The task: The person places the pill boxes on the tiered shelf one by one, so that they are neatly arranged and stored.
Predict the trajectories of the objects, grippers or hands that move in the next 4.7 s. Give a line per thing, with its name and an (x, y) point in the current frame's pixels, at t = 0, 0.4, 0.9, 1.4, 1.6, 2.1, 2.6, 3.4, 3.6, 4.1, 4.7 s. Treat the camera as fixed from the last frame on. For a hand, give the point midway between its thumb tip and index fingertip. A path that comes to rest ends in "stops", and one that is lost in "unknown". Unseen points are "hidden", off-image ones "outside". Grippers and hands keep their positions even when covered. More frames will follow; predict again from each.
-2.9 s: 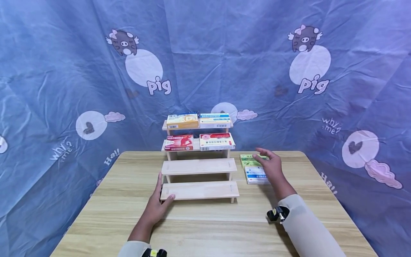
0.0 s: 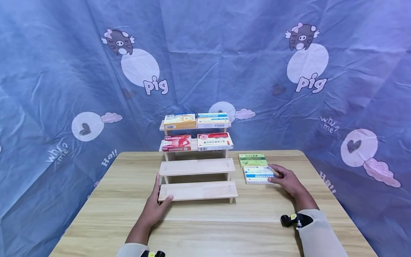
white pill box with blue stripe: (259, 175) (259, 174) (259, 174) (259, 175) (259, 175) (259, 175) (259, 175) (260, 173) (260, 171) (262, 167) (263, 161)
right hand: (273, 173) (273, 174) (272, 176) (271, 177) (271, 177) (272, 177) (272, 177) (273, 174) (273, 173) (276, 170) (277, 165)

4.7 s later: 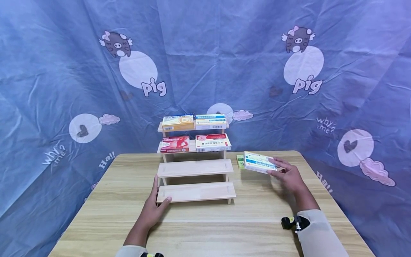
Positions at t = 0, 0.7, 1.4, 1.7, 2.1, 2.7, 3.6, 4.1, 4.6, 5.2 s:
white pill box with blue stripe: (261, 162) (258, 157) (255, 151) (251, 151) (245, 153) (226, 154) (203, 148) (191, 152) (182, 162) (178, 167)
right hand: (275, 166) (273, 161) (271, 157) (268, 157) (262, 159) (242, 160) (217, 155) (204, 158) (196, 166) (190, 170)

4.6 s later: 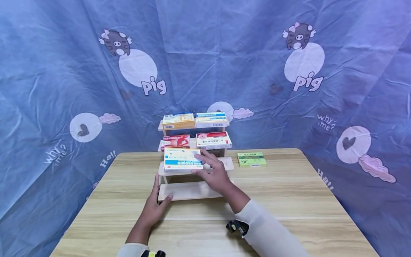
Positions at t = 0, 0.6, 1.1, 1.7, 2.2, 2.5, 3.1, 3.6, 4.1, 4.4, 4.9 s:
white pill box with blue stripe: (183, 160) (179, 165) stops
right hand: (197, 164) (191, 168) (188, 168) (187, 168) (187, 168) (187, 168) (187, 168) (189, 167) (193, 171) (199, 173) (212, 174)

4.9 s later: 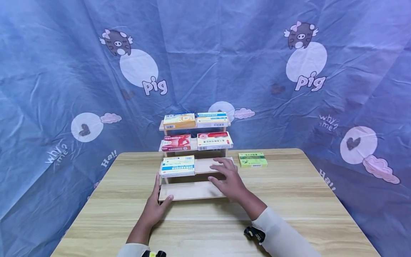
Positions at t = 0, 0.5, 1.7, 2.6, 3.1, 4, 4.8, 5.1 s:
right hand: (213, 174) (221, 174) (244, 162) (251, 160) (254, 160) (268, 161) stops

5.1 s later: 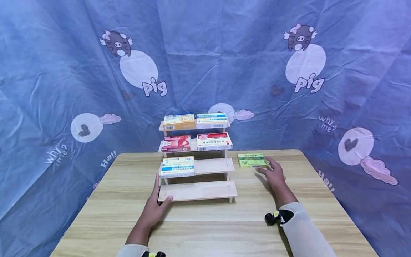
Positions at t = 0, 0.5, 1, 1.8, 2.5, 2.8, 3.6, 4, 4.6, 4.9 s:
green pill box: (252, 161) (252, 161) (252, 161) (252, 161) (252, 160) (253, 159) (258, 151) (260, 145) (259, 139) (259, 138)
right hand: (267, 164) (265, 163) (264, 163) (262, 163) (263, 162) (264, 161) (270, 155) (271, 150) (271, 145) (270, 144)

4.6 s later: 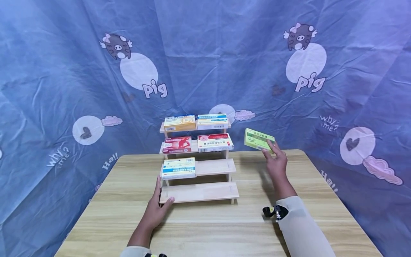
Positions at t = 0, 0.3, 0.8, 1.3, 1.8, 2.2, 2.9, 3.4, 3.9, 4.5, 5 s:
green pill box: (259, 140) (260, 139) (259, 138) (257, 139) (253, 140) (247, 143) (227, 153) (219, 161) (218, 164) stops
right hand: (272, 145) (272, 144) (272, 144) (270, 145) (267, 147) (261, 149) (240, 160) (231, 167) (229, 169) (227, 170) (226, 171)

